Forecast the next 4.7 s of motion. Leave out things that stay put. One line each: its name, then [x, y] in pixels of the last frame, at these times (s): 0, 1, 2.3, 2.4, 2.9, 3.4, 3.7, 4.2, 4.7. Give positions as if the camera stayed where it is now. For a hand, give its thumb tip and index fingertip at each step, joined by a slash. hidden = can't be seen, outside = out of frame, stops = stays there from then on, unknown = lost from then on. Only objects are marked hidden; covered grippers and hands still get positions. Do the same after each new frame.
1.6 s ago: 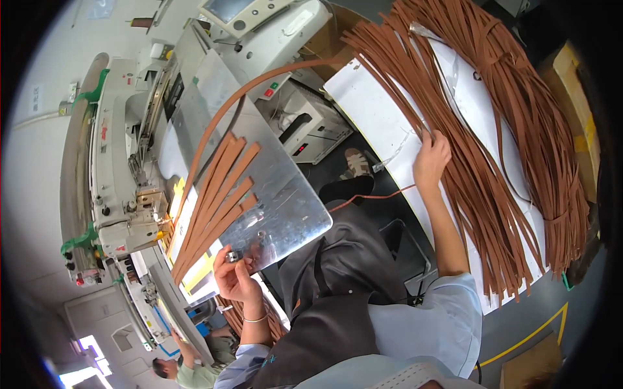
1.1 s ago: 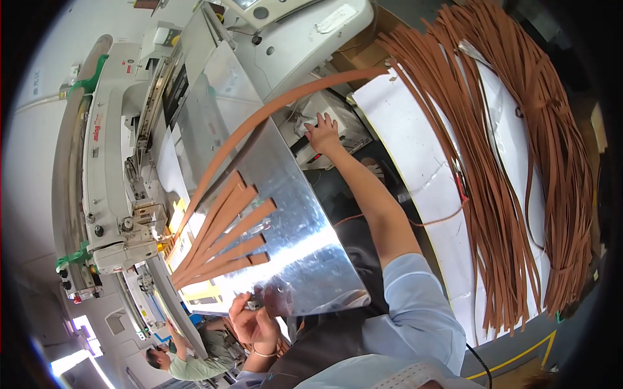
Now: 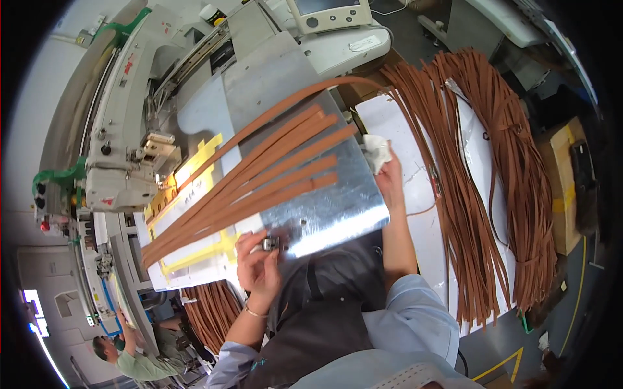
small round metal bobbin case: [270, 243] hidden hidden hidden hidden [267, 279] [242, 297] [237, 295] [231, 293]
white wiping cloth: [377, 152] [202, 321] [212, 321] [219, 324] [216, 315] [244, 294] [232, 299] [229, 303] [245, 286]
left hand: [272, 249]/[267, 252] [231, 302]/[222, 306] [214, 308]/[208, 296] [225, 303]/[218, 285] [223, 303]/[218, 305] [215, 301]/[214, 293] [244, 308]/[223, 301] [247, 305]/[228, 297] [240, 303]/[226, 287]
right hand: [386, 141]/[376, 142] [229, 311]/[221, 293] [223, 300]/[221, 299] [225, 296]/[223, 296] [249, 297]/[239, 280] [271, 266]/[248, 269] [254, 283]/[243, 274] [252, 285]/[251, 287] [271, 266]/[255, 261]

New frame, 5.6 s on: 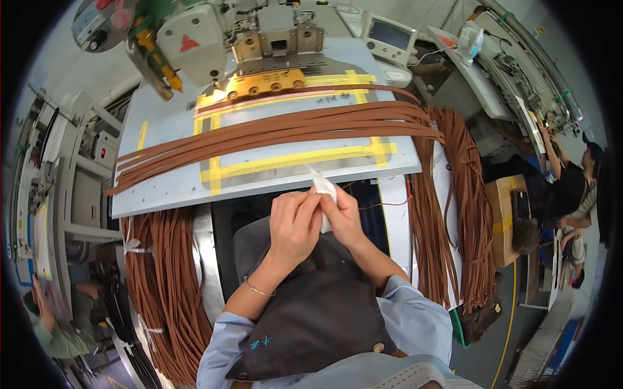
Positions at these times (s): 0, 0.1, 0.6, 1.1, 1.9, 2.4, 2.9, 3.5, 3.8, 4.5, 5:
small round metal bobbin case: [322, 193] [323, 193] [326, 192] [307, 191] [298, 192] [297, 194] [285, 193] [278, 195] [276, 194] [290, 175] [290, 175]
white wiping cloth: [324, 193] [321, 193] [335, 191] [333, 186] [321, 107] [321, 107] [321, 107] [321, 107] [321, 107] [314, 124] [286, 171]
left hand: [317, 207]/[319, 194] [315, 208]/[316, 196] [320, 205]/[318, 189] [311, 203]/[304, 179] [295, 199]/[288, 185] [303, 206]/[286, 176] [283, 201]/[266, 172] [274, 201]/[255, 173] [277, 202]/[254, 172] [290, 182]/[273, 158] [298, 188]/[283, 163]
right hand: [321, 197]/[310, 190] [319, 198]/[307, 193] [322, 200]/[320, 183] [326, 184]/[322, 178] [302, 202]/[298, 167] [298, 197]/[301, 181] [313, 185]/[317, 180] [305, 184]/[303, 178] [313, 170]/[313, 167] [338, 121]/[338, 121] [305, 185]/[300, 171]

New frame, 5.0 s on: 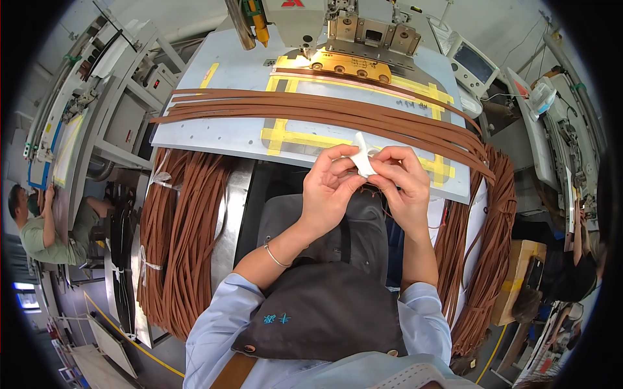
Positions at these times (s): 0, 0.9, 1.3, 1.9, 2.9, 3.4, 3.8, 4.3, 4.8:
small round metal bobbin case: [357, 162] [357, 163] [353, 161] [354, 171] [361, 174] [354, 177] [349, 168] [348, 158] [350, 149]
white wiping cloth: [362, 157] [412, 149] [400, 117] stops
left hand: [362, 177]/[356, 147] [354, 169]/[340, 140] [350, 170]/[333, 143] [355, 180]/[356, 156] [349, 183]/[352, 166] [346, 179]/[349, 167] [340, 169]/[336, 166] [340, 161]/[342, 152] [343, 146]/[340, 141]
right hand: [369, 176]/[371, 161] [435, 147]/[429, 134] [419, 134]/[422, 118] [362, 168]/[359, 164] [365, 181]/[358, 163] [354, 186]/[358, 167] [349, 180]/[353, 158] [352, 165]/[346, 148] [364, 158]/[358, 143]

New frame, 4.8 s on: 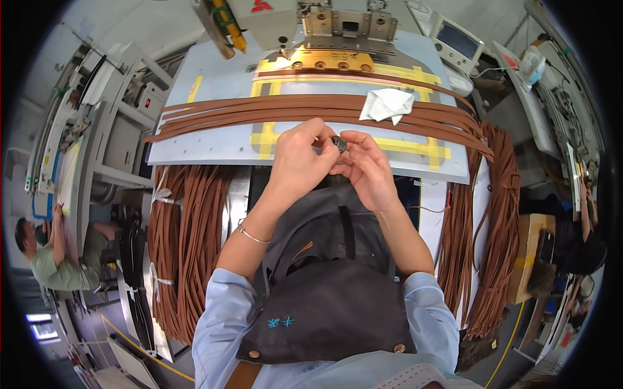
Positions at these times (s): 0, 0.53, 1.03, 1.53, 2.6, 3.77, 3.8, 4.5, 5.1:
small round metal bobbin case: [338, 144] [337, 145] [329, 141] [315, 139] [318, 138] [340, 153] [340, 153] [309, 156] [293, 154]
left hand: [330, 142]/[326, 138] [325, 143]/[322, 141] [317, 139]/[314, 136] [304, 139]/[298, 141] [309, 135]/[302, 137] [331, 150]/[329, 152] [330, 151]/[328, 152] [302, 156]/[297, 162] [286, 153]/[288, 156]
right hand: [352, 150]/[346, 136] [342, 154]/[343, 138] [333, 154]/[337, 135] [319, 152]/[323, 132] [323, 146]/[328, 132] [449, 195]/[451, 196] [449, 194]/[449, 196] [328, 190]/[326, 166] [319, 187]/[317, 166]

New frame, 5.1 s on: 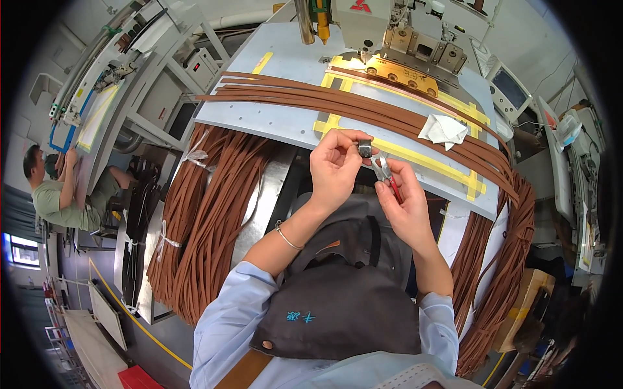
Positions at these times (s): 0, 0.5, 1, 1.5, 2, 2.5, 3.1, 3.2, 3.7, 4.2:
small round metal bobbin case: [364, 149] [368, 148] [370, 147] [383, 152] [390, 153] [386, 150] [384, 140] stops
red-handled thread snips on a cord: [387, 178] [391, 174] [402, 171] [410, 162] [420, 156] [418, 157] [407, 165] stops
left hand: [356, 146]/[359, 149] [359, 148]/[360, 150] [362, 144]/[362, 148] [377, 148]/[377, 145] [382, 162]/[394, 143] [384, 158]/[391, 139] [384, 152]/[388, 131] stops
right hand: [378, 186]/[380, 166] [382, 182]/[388, 162] [389, 173]/[393, 157] [384, 164]/[387, 145] [395, 159]/[394, 143] [396, 160]/[396, 143] [399, 167]/[402, 147] stops

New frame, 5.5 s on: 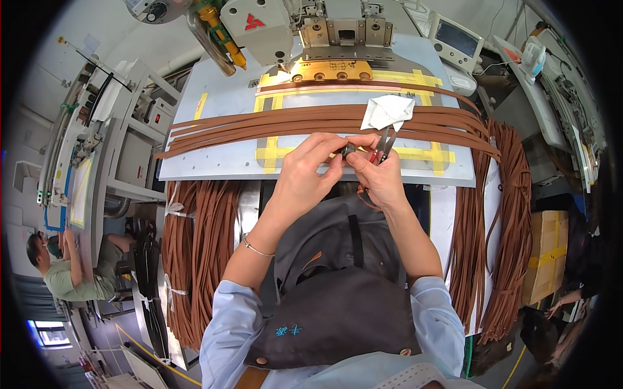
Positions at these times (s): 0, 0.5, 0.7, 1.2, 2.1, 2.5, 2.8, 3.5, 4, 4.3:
small round metal bobbin case: [348, 150] [340, 147] [324, 135] [324, 132] [327, 130] [327, 125] [328, 127] [332, 127] [342, 137] [346, 133]
red-handled thread snips on a cord: [382, 149] [374, 148] [366, 148] [344, 148] [346, 147] [344, 142] [343, 141] [353, 144] [363, 145] [378, 137]
left hand: [338, 155]/[344, 140] [326, 141]/[328, 141] [317, 131]/[316, 136] [317, 130]/[312, 135] [321, 130]/[319, 131] [322, 126]/[320, 128] [321, 126]/[321, 128] [335, 134]/[333, 118] [342, 141]/[341, 126] [345, 139]/[342, 120]
right hand: [351, 158]/[349, 145] [347, 153]/[342, 143] [353, 149]/[347, 143] [339, 155]/[342, 144] [339, 152]/[341, 145] [338, 146]/[336, 141] [342, 146]/[342, 141] [346, 147]/[350, 134] [354, 146]/[352, 131] [360, 135]/[353, 125]

